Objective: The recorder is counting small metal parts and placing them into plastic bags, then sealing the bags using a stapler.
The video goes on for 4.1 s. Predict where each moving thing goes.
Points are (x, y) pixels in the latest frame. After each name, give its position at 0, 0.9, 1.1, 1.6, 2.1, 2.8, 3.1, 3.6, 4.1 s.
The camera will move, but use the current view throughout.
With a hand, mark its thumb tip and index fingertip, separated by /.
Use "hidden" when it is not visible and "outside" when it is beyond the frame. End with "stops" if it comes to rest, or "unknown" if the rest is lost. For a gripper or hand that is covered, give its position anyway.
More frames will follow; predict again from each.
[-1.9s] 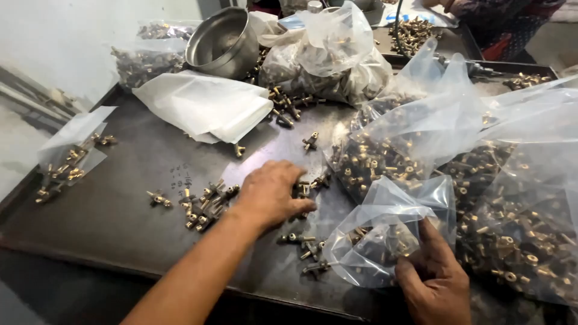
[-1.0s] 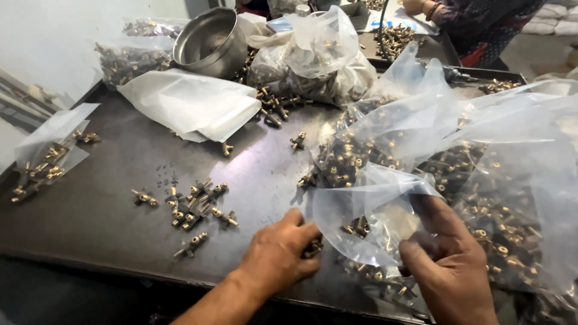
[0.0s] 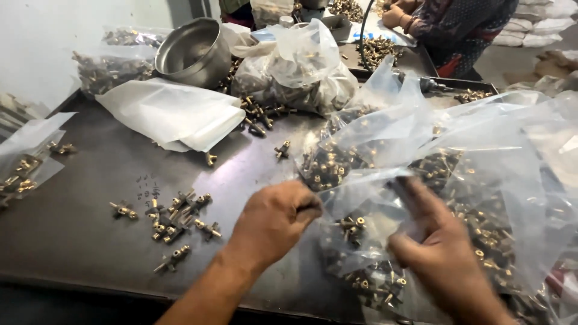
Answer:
clear plastic bag of brass parts: (366, 239) (362, 233) (367, 237) (368, 239) (365, 241) (350, 228) (370, 232) (365, 230) (361, 237)
handful of brass parts: (176, 218) (188, 229) (246, 250) (259, 244) (271, 242) (263, 236) (331, 209) hidden hidden
left hand: (318, 215)/(318, 211) (186, 247)/(189, 219) (230, 270)/(235, 223) (231, 250)/(226, 231) (291, 265)/(269, 207) (288, 248)/(275, 241) (364, 222)/(347, 210) (181, 183)/(151, 161) (245, 186)/(215, 139)
right hand: (394, 238)/(405, 176) (375, 259)/(390, 212) (372, 260)/(390, 216) (370, 265)/(389, 223) (368, 266)/(386, 227) (389, 266)/(391, 205) (384, 265)/(385, 196) (395, 264)/(408, 211) (379, 264)/(401, 214)

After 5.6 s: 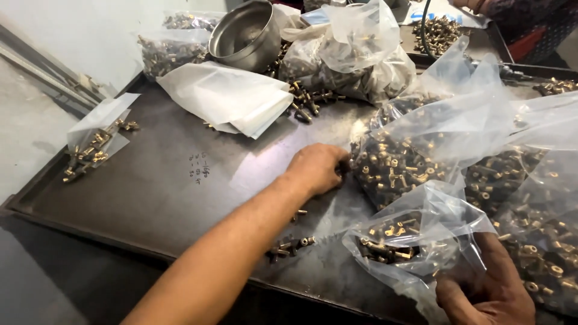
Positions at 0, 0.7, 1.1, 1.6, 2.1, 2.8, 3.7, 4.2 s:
clear plastic bag of brass parts: (415, 239) (407, 241) (405, 237) (398, 231) (413, 258) (390, 231) (424, 210) (384, 232)
small clear plastic bag: (99, 134) (99, 134) (99, 134) (99, 134) (99, 134) (99, 134) (99, 134) (96, 117)
handful of brass parts: (287, 246) (299, 238) (294, 236) (263, 194) (444, 178) hidden hidden hidden
left hand: (337, 178)/(348, 164) (303, 254)/(302, 238) (297, 253)/(295, 236) (275, 198)/(272, 194) (455, 194)/(451, 173) (272, 255)/(280, 229) (377, 167)/(359, 179) (124, 149)/(112, 132)
right hand: (444, 283)/(478, 233) (438, 277)/(467, 210) (435, 283)/(456, 208) (424, 271)/(445, 205) (426, 261)/(440, 183) (422, 270)/(437, 183) (484, 227)/(504, 153) (424, 178)/(427, 157)

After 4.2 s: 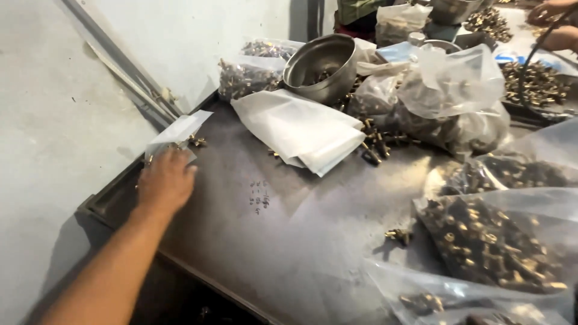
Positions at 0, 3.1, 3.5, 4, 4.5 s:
clear plastic bag of brass parts: (443, 298) (466, 322) outside outside outside
small clear plastic bag: (176, 137) (187, 162) stops
handful of brass parts: hidden (332, 274) (351, 290) (366, 293) (361, 300)
left hand: (194, 169)/(186, 152) (301, 266)/(306, 246) (334, 276)/(337, 252) (380, 321)/(372, 270) (358, 301)/(361, 276)
right hand: (503, 245)/(508, 220) outside outside outside/(477, 317) outside/(487, 297)

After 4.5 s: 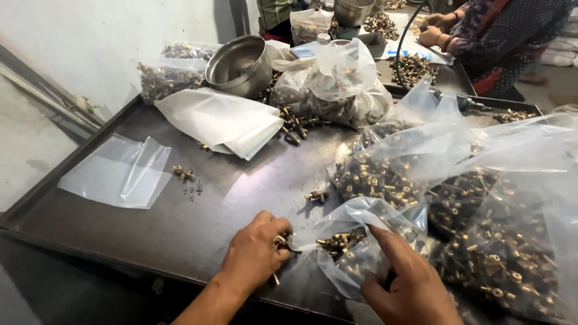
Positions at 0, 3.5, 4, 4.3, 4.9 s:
clear plastic bag of brass parts: (366, 248) hidden hidden hidden (405, 258)
stack of empty plastic bags: (221, 122) (224, 106) (225, 120) stops
handful of brass parts: hidden hidden (252, 200) (245, 213) (250, 246)
left hand: (287, 252)/(287, 232) (247, 133)/(241, 119) (239, 176)/(239, 159) (238, 222)/(234, 202) (239, 215)/(245, 190)

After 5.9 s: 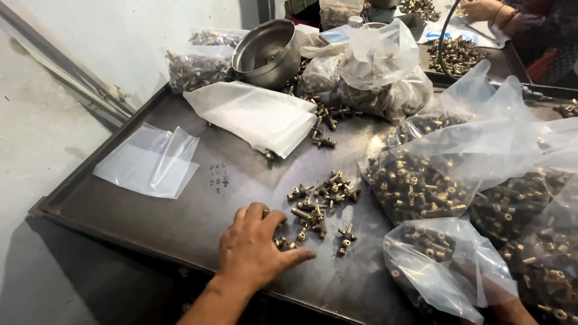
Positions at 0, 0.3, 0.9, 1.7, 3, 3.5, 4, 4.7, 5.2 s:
clear plastic bag of brass parts: (444, 268) (450, 262) (441, 263) (458, 296) (442, 264) (439, 264) (443, 265) (442, 266) hidden
handful of brass parts: (283, 242) (291, 240) (286, 255) (490, 214) hidden hidden hidden hidden hidden
handful of brass parts: (312, 218) (312, 218) (312, 218) (312, 218) (312, 218) (267, 227) (265, 233) (262, 228) (277, 236)
left hand: (307, 252)/(283, 217) (299, 253)/(292, 223) (292, 264)/(285, 246) (527, 236)/(496, 221) (237, 223)/(236, 201) (270, 225)/(262, 208) (349, 270)/(347, 255) (279, 234)/(252, 197) (286, 247)/(279, 222)
right hand: (461, 265)/(459, 258) (495, 292)/(495, 263) (467, 266)/(471, 226) (473, 294)/(475, 229) (478, 299)/(501, 259) (480, 292)/(507, 254) (479, 291)/(502, 256) (521, 290)/(544, 252) unknown

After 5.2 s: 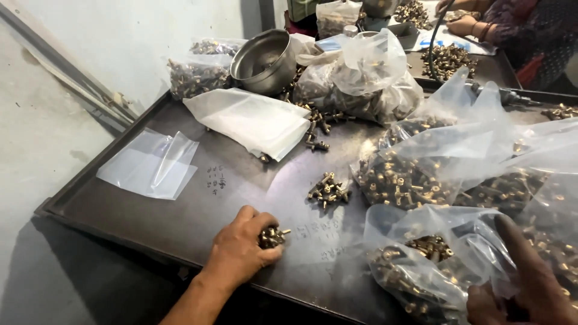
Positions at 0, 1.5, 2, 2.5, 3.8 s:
handful of brass parts: (329, 191) (337, 195) (317, 222) (317, 222) (331, 232)
left hand: (280, 247)/(274, 223) (345, 199)/(344, 175) (274, 181)/(258, 168) (265, 176)/(256, 168) (345, 245)/(331, 218)

